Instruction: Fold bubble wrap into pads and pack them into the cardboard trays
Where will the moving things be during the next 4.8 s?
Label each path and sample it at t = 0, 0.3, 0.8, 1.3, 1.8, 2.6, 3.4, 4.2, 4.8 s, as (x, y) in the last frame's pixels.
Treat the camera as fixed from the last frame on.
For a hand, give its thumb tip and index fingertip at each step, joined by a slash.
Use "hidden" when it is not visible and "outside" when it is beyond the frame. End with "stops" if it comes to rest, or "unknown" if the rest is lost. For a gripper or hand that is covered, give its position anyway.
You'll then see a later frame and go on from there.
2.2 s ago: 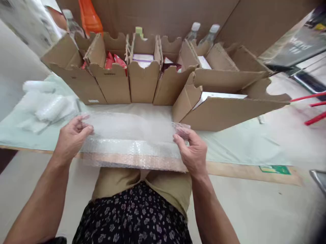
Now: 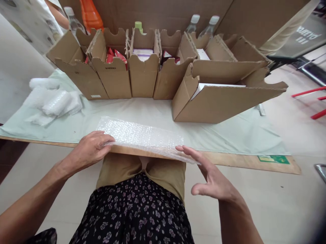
bubble wrap sheet: (144, 139) (146, 139) (143, 139) (144, 145) (147, 145) (146, 128) stops
left hand: (110, 144)/(114, 145) (110, 135)/(112, 134) (106, 129)/(100, 121) (103, 120)/(105, 120) (151, 116)/(154, 109) (137, 145)/(140, 142) (137, 150)/(142, 148) (137, 140)/(137, 133) (139, 132)/(138, 126)
right hand: (191, 189)/(181, 146) (185, 150)/(183, 151) (182, 144)/(187, 140) (178, 160)/(183, 147) (150, 183)/(144, 175) (155, 147)/(157, 133) (151, 155)/(146, 146) (150, 146)/(146, 143) (150, 141)/(146, 134)

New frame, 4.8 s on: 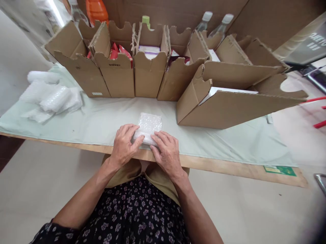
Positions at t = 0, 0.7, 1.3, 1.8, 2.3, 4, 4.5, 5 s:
bubble wrap sheet: (148, 130) (148, 134) (154, 162) (172, 172) (244, 74) hidden hidden (184, 116)
cardboard tray with white box: (232, 99) (232, 99) (232, 99) (232, 99) (232, 99) (232, 99) (232, 99) (239, 117)
left hand: (141, 135)/(140, 128) (135, 144)/(129, 130) (152, 170)/(151, 141) (157, 181)/(159, 145) (152, 158)/(158, 148) (151, 158)/(158, 151) (176, 139)/(174, 116) (186, 145)/(178, 120)
right hand: (152, 145)/(149, 137) (155, 140)/(153, 134) (156, 176)/(159, 138) (183, 176)/(182, 166) (256, 72)/(267, 62) unknown

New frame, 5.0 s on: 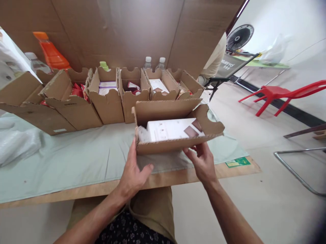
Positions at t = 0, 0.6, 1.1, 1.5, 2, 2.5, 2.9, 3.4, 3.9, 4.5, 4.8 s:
bubble wrap sheet: (143, 135) (109, 161) hidden hidden hidden hidden hidden hidden hidden hidden hidden
cardboard tray with white box: (176, 130) (145, 145) (192, 136) (225, 134) (227, 121) (214, 100) (210, 96) (196, 96) stops
cardboard tray with red snack bag: (186, 85) (186, 85) (186, 85) (186, 85) (186, 85) (186, 85) (186, 85) (187, 94) (244, 163) (156, 143) (129, 122)
left hand: (150, 162)/(139, 140) (121, 187)/(105, 163) (178, 200)/(164, 160) (211, 207)/(219, 181) (166, 157)/(172, 152) (168, 158)/(173, 155) (167, 159)/(174, 156) (167, 157)/(173, 154) (173, 150)/(166, 127) (126, 161)/(117, 173) (111, 146)/(106, 136)
right hand: (184, 146)/(188, 138) (160, 154)/(164, 140) (225, 137)/(213, 129) (257, 158)/(234, 144) (218, 144)/(221, 140) (212, 119)/(212, 113) (210, 113)/(212, 111) (190, 104)/(187, 103) (274, 201)/(308, 186) (190, 174)/(187, 169) (155, 142)/(157, 135)

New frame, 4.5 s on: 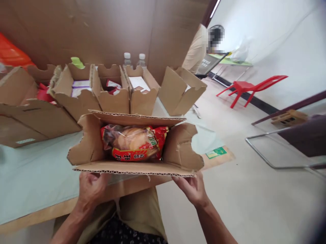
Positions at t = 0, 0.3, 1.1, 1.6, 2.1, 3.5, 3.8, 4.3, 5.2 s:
cardboard tray with red snack bag: (135, 144) (104, 126) (90, 121) stops
bubble wrap sheet: outside outside outside outside (98, 181) (103, 190) (109, 167) (106, 170) (112, 169)
left hand: (109, 166)/(98, 181) (89, 152)/(82, 141) (49, 160)/(46, 144) outside (71, 186)/(80, 179) (76, 204)/(96, 181) (53, 194)/(62, 184) (60, 173)/(43, 157) (66, 178)/(64, 180)
right hand: (172, 171)/(169, 167) (138, 143)/(140, 135) (128, 141)/(134, 141) (132, 141)/(135, 139) (105, 182)/(102, 168) (118, 178)/(120, 161) (152, 156)/(151, 158) (149, 159)/(156, 148) (146, 156)/(151, 155)

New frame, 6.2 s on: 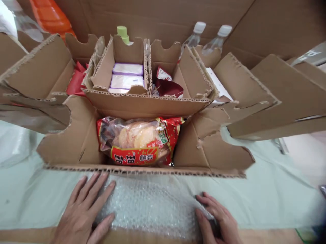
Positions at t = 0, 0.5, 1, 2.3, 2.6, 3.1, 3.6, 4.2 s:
bubble wrap sheet: (150, 203) (143, 213) (101, 220) outside (88, 239) (89, 224) (86, 232) (95, 212)
left hand: (107, 207)/(115, 184) outside/(160, 227) (100, 240)/(100, 206) outside outside outside/(88, 241) outside/(82, 241) outside/(65, 234)
right hand: (198, 210)/(200, 207) (207, 241)/(213, 211) (131, 234)/(136, 199) outside outside outside/(105, 237) outside/(100, 235) (107, 222)/(104, 206)

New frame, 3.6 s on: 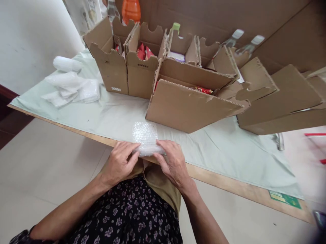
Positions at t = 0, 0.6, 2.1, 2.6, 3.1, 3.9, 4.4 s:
cardboard tray with red snack bag: (193, 100) (193, 100) (193, 100) (193, 100) (193, 100) (158, 114) (233, 140)
bubble wrap sheet: (146, 140) (149, 134) hidden hidden (210, 104) (188, 132) (247, 163)
left hand: (138, 151)/(142, 145) (132, 145)/(133, 140) (168, 96)/(182, 78) (166, 103)/(175, 103) (154, 109)/(149, 74) (139, 137)/(131, 117) (183, 148)/(184, 125)
right hand: (156, 153)/(154, 144) (156, 141)/(153, 135) unknown

